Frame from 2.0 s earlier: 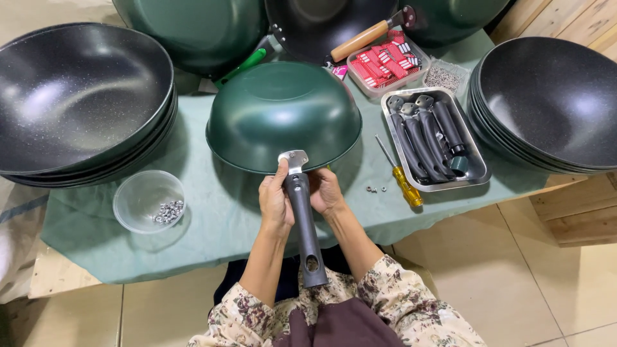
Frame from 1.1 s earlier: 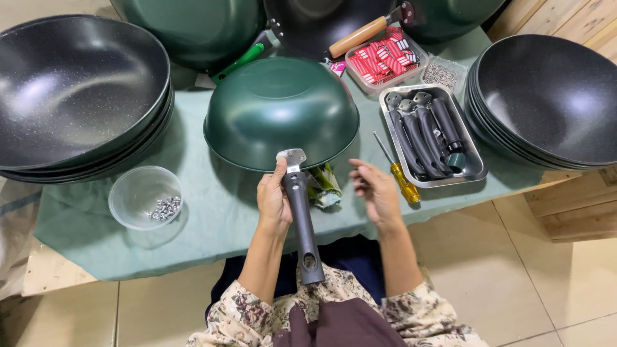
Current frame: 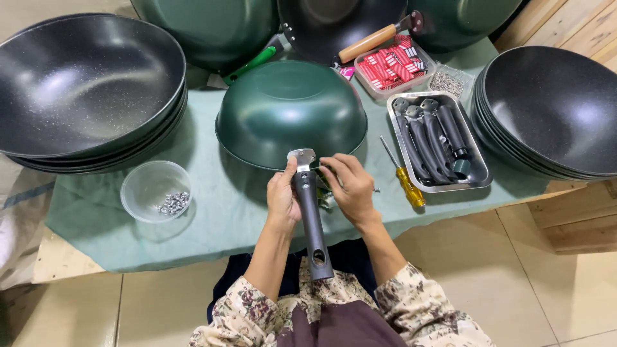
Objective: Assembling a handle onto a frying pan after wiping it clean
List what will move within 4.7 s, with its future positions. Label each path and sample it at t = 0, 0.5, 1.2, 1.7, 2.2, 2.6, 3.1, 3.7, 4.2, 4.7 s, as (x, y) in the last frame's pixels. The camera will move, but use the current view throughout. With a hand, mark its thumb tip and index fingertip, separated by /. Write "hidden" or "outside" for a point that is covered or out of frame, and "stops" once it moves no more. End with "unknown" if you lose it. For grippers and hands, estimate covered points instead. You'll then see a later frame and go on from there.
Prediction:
black pan handle with metal bracket: (310, 215) (311, 216) (310, 215) (309, 216) (310, 217) (313, 218) (317, 219) (321, 218) stops
small metal nut: (317, 167) (309, 159) (309, 157) (309, 159) (309, 159) (313, 161) stops
left hand: (292, 157)/(291, 177) (290, 158)/(289, 177) (291, 156)/(289, 176) (290, 157)/(288, 177) (292, 156)/(292, 177) (294, 162)/(292, 181) stops
right hand: (321, 165)/(321, 158) (310, 159)/(317, 155) (339, 164)/(317, 152) (339, 166)/(322, 178) (312, 159)/(311, 158) (331, 165)/(335, 154) (381, 190)/(383, 188) (329, 176)/(329, 174) (310, 164)/(310, 155) (308, 170)/(305, 156)

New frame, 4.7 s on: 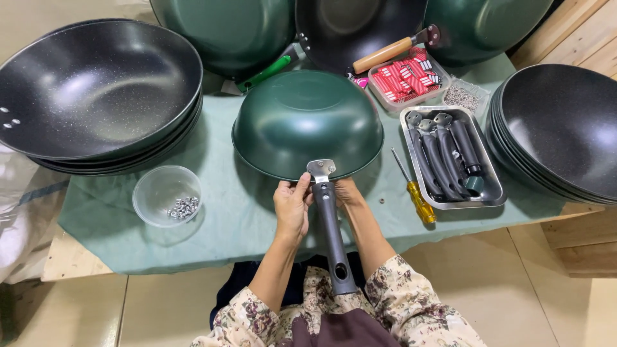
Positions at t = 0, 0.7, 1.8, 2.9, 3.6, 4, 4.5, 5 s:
small metal nut: (382, 200) hidden (312, 170) (306, 171) stops
right hand: (318, 176)/(316, 162) (363, 184)/(360, 176) (310, 171)/(313, 168) (302, 170)/(311, 173) (327, 162)/(304, 173) (331, 163)/(318, 178) (325, 161)/(319, 177) (306, 173)/(305, 173)

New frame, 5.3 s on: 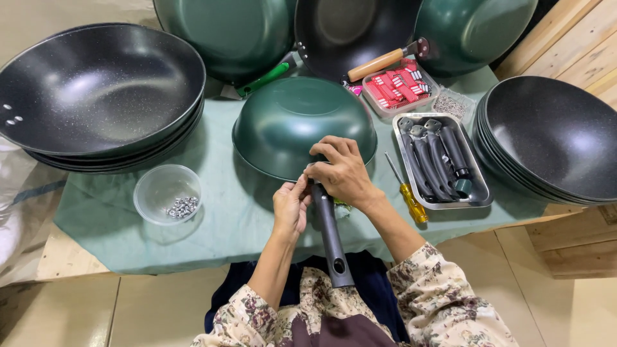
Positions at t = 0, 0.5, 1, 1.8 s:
black pan handle with metal bracket: (328, 226) (325, 228) (327, 230) (316, 238)
green patterned cloth: (342, 205) (342, 205) (373, 178) (411, 177)
small metal nut: (308, 170) (312, 173) (316, 176) (307, 182)
left hand: (303, 174)/(302, 182) (302, 177)/(301, 185) (307, 180)/(303, 190) (294, 189)/(296, 195)
right hand: (304, 169)/(310, 170) (369, 187)/(367, 184) (364, 196)/(364, 186) (363, 172)/(358, 173)

